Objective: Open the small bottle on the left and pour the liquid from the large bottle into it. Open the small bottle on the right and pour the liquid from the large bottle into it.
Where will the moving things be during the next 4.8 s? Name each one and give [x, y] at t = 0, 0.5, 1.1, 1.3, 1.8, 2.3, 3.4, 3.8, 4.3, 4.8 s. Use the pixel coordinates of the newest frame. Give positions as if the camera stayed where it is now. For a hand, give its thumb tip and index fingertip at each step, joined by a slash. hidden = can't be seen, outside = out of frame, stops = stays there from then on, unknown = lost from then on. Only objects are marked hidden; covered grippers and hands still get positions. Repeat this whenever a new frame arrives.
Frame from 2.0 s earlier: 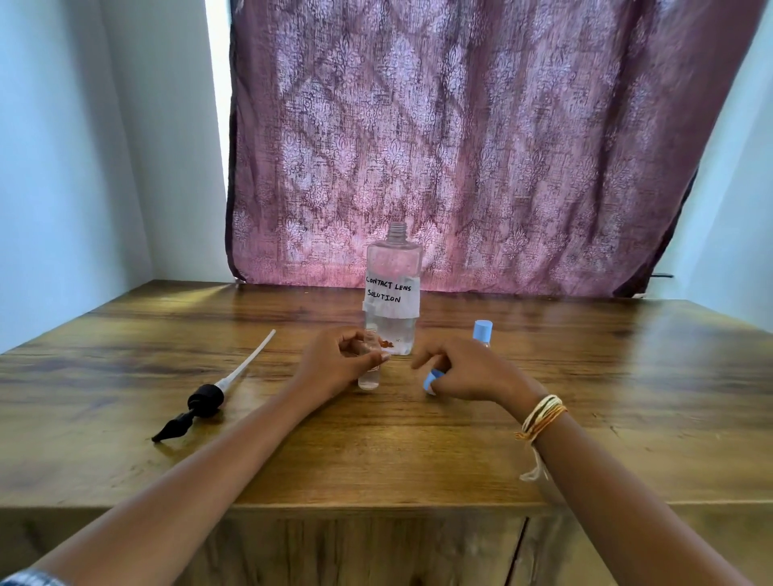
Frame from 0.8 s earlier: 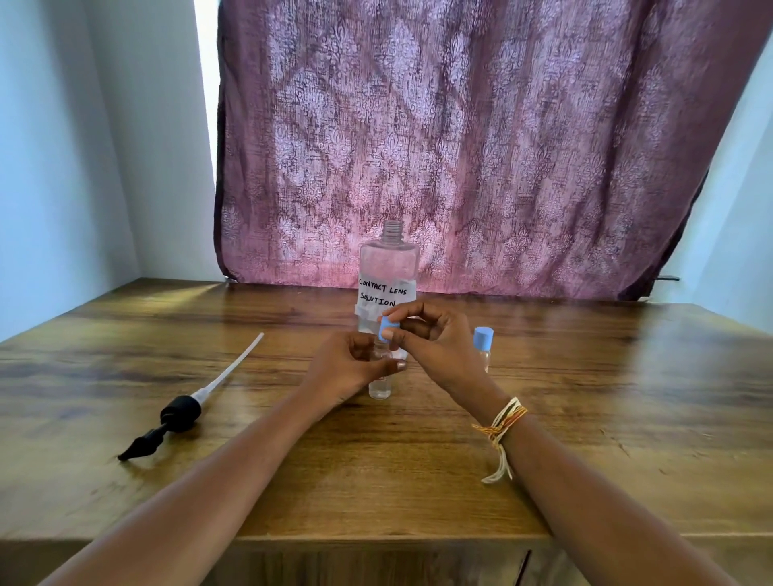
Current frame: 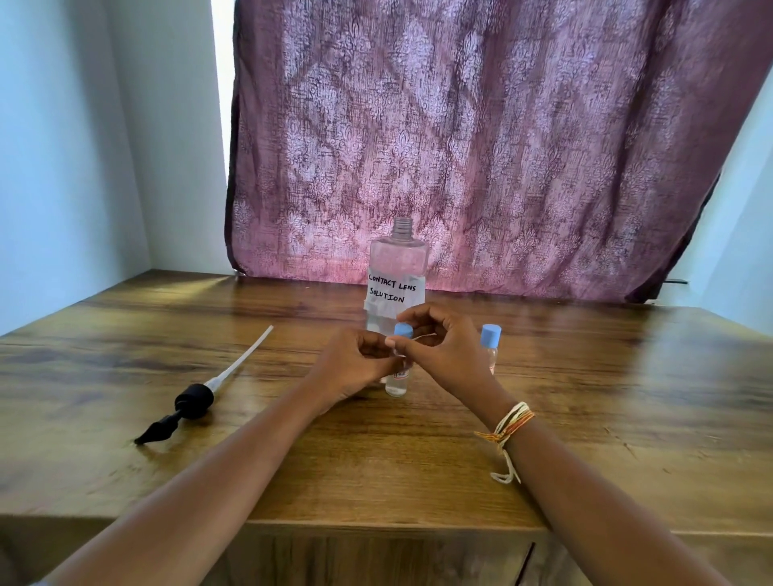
small clear bottle: [397, 369] [398, 370] [398, 370] [398, 370] [397, 369] [398, 369] [400, 370] [377, 358] [327, 337] [328, 338]
light blue cap: [403, 332] [401, 335] [402, 338] [402, 336] [401, 335] [401, 338] [403, 339] [379, 329] [328, 309] [329, 309]
left hand: [409, 364]/[409, 352] [409, 361]/[408, 355] [409, 361]/[408, 352] [409, 362]/[408, 353] [408, 363]/[406, 353] [409, 362]/[408, 353] [395, 395]/[398, 356] [367, 377]/[373, 355] [329, 354]/[326, 333] [382, 370]/[385, 362]
right hand: [387, 343]/[398, 321] [396, 343]/[404, 309] [414, 345]/[415, 291] [397, 352]/[415, 293] [398, 349]/[414, 295] [411, 348]/[404, 304] [401, 388]/[399, 355] [375, 384]/[380, 352] [325, 358]/[328, 336] [392, 379]/[381, 371]

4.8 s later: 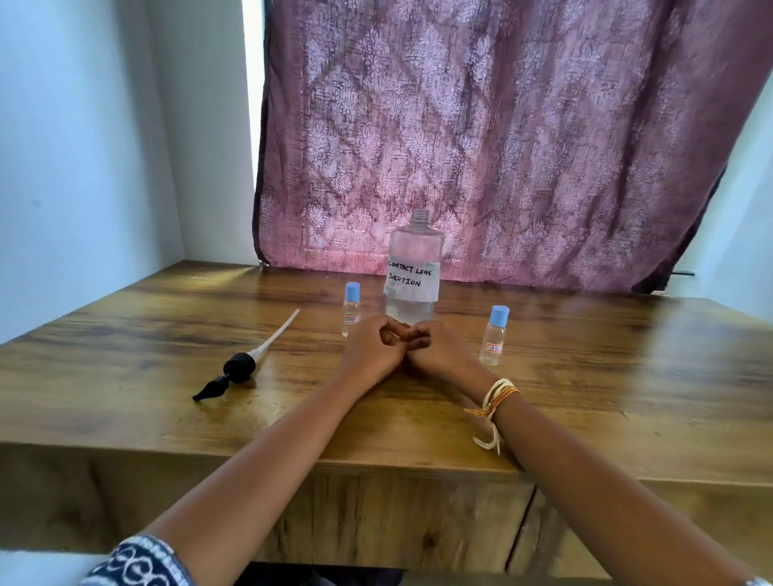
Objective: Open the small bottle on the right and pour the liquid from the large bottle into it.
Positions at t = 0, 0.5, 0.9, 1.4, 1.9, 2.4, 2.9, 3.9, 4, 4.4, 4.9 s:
small clear bottle: [492, 346] [492, 346] [479, 342] [442, 333] stops
light blue cap: [499, 315] [499, 315] [480, 313] [442, 309] stops
left hand: [401, 346]/[404, 339] [491, 352]/[474, 327] [473, 362]/[463, 329] [434, 348]/[436, 330] [450, 357]/[444, 334] [454, 357]/[447, 337] [452, 359]/[446, 338] stops
right hand: [410, 354]/[399, 348] [503, 330]/[517, 321] [465, 339]/[470, 320] [437, 306]/[441, 299] [439, 318]/[446, 309] [443, 318]/[440, 295] [441, 322]/[442, 293] [439, 316]/[452, 284] [439, 315]/[452, 284] [442, 314]/[450, 285] [446, 311]/[448, 282]

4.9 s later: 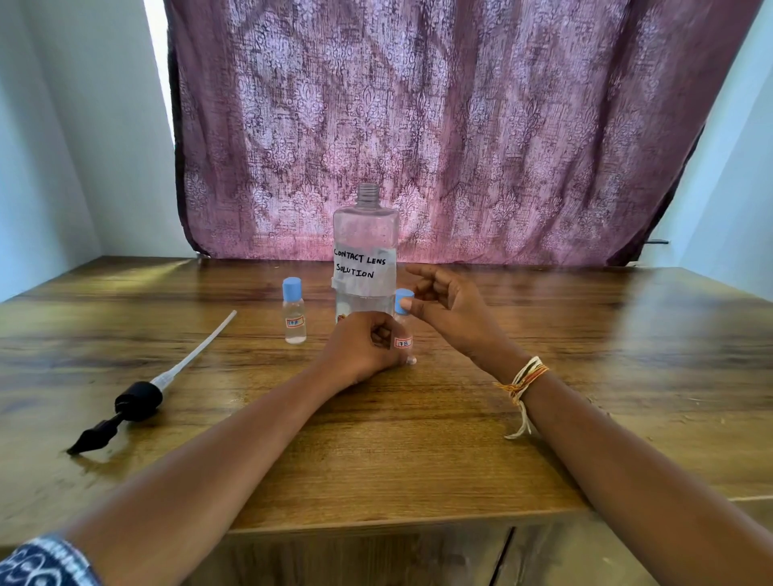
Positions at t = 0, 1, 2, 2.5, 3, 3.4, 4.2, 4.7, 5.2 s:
small clear bottle: [403, 342] [403, 340] [361, 341] stops
light blue cap: [403, 301] [433, 302] [444, 320] [450, 331] stops
large clear contact lens solution bottle: [366, 263] [366, 263] [366, 263] [379, 265] [417, 260] [414, 269] [416, 281] stops
left hand: [415, 362]/[403, 340] [413, 362]/[406, 337] [374, 365]/[366, 337] [379, 363]/[366, 335] [365, 324]/[371, 320] [365, 326]/[369, 313] [361, 319]/[369, 307] stops
right hand: [405, 306]/[407, 270] [429, 307]/[441, 294] [368, 274]/[402, 239] [362, 252]/[380, 224] [399, 269]/[418, 216] [407, 301]/[403, 243] [399, 305]/[387, 256] [389, 297]/[383, 259] [388, 295]/[386, 255]

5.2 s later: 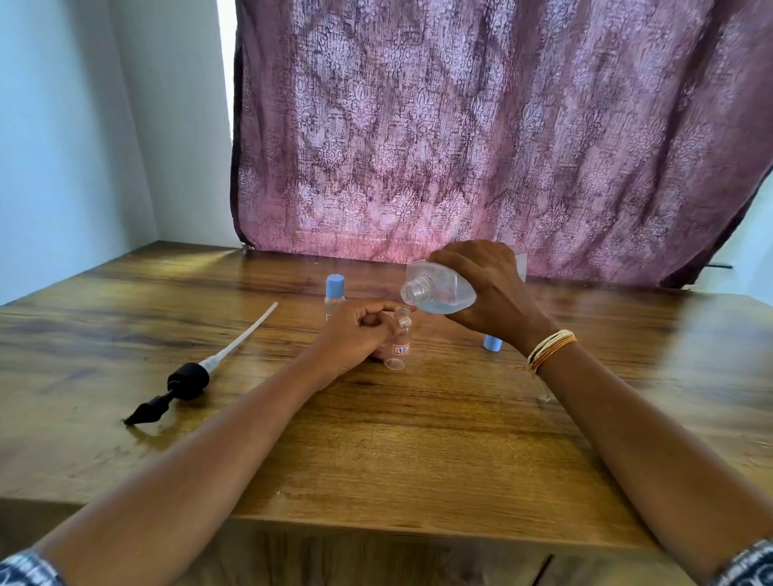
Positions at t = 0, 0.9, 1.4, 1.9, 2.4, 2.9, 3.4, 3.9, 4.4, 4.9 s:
left hand: [404, 325]/[413, 309] [407, 325]/[416, 309] [403, 325]/[414, 310] [406, 325]/[414, 309] [402, 326]/[410, 311] [404, 324]/[412, 310] [405, 324]/[412, 310] [404, 326]/[399, 319] stops
right hand: [429, 300]/[431, 259] [431, 297]/[434, 256] [432, 298]/[435, 255] [434, 296]/[436, 255] [432, 298]/[436, 255] [432, 304]/[432, 257] [445, 280]/[476, 228] [458, 263]/[486, 238] [454, 299]/[465, 256] [455, 305]/[467, 265]

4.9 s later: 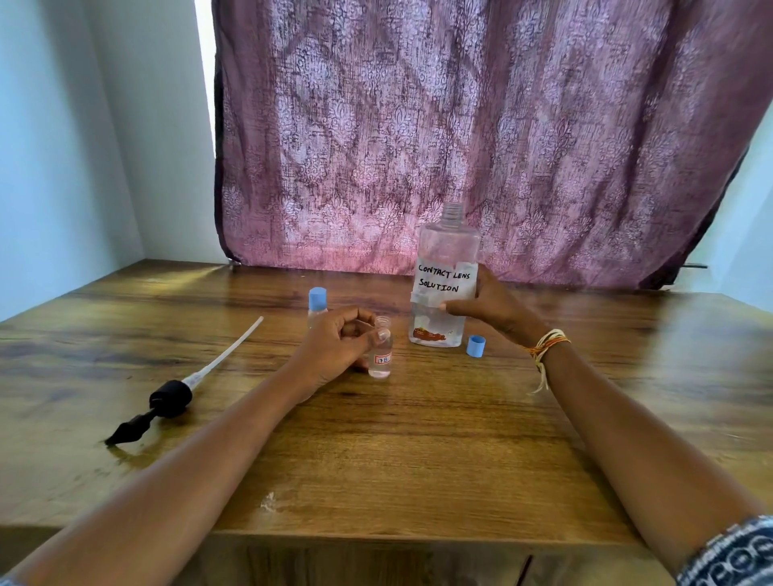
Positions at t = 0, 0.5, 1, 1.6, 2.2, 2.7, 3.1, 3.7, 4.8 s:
small clear bottle: [380, 353] [385, 358] [395, 364] stops
light blue cap: [476, 346] [476, 346] [476, 345] [420, 327] [411, 324] [404, 327] stops
left hand: [385, 335]/[382, 326] [390, 340]/[390, 332] [401, 350]/[403, 337] [406, 347]/[404, 334] stops
right hand: [436, 314]/[448, 274] [460, 265]/[469, 264] [469, 355]/[483, 349] [420, 342]/[422, 325] [412, 336]/[411, 310] [407, 338]/[401, 312] [414, 332]/[405, 303] [400, 340]/[408, 300] [412, 335]/[409, 287]

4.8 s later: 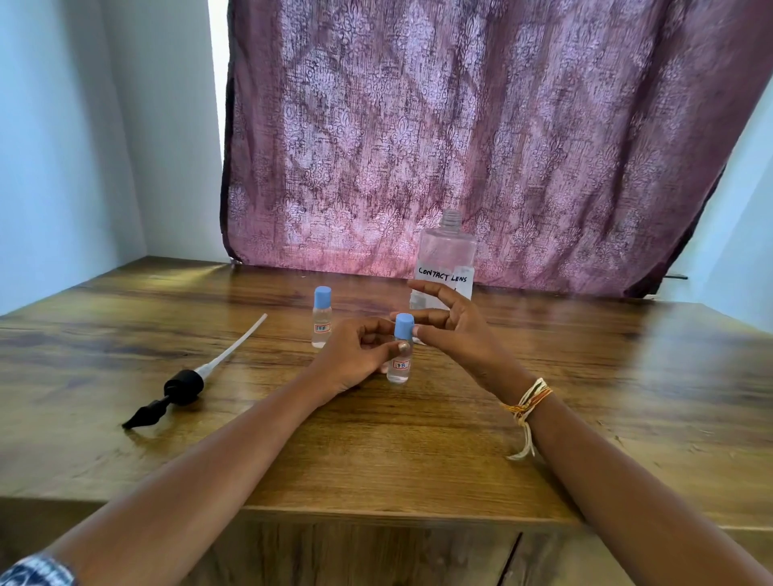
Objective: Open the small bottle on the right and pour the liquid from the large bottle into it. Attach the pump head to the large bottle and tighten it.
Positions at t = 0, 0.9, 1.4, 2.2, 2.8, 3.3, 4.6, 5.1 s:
black pump head with white tube: [185, 385] [185, 385] [185, 385] [185, 385] [184, 386] [187, 386] [527, 63] [545, 38]
left hand: [408, 346]/[410, 331] [407, 347]/[408, 330] [405, 346]/[409, 330] [362, 329]/[365, 319] [200, 354]/[192, 354] [166, 350]/[172, 318] [432, 198]/[440, 192] [442, 231]/[439, 217]
right hand: [412, 333]/[410, 288] [408, 334]/[407, 292] [406, 334]/[407, 309] [416, 305]/[415, 282] [247, 387]/[218, 359] [212, 387]/[172, 353] [530, 52]/[507, 81] [554, 27]/[535, 52]

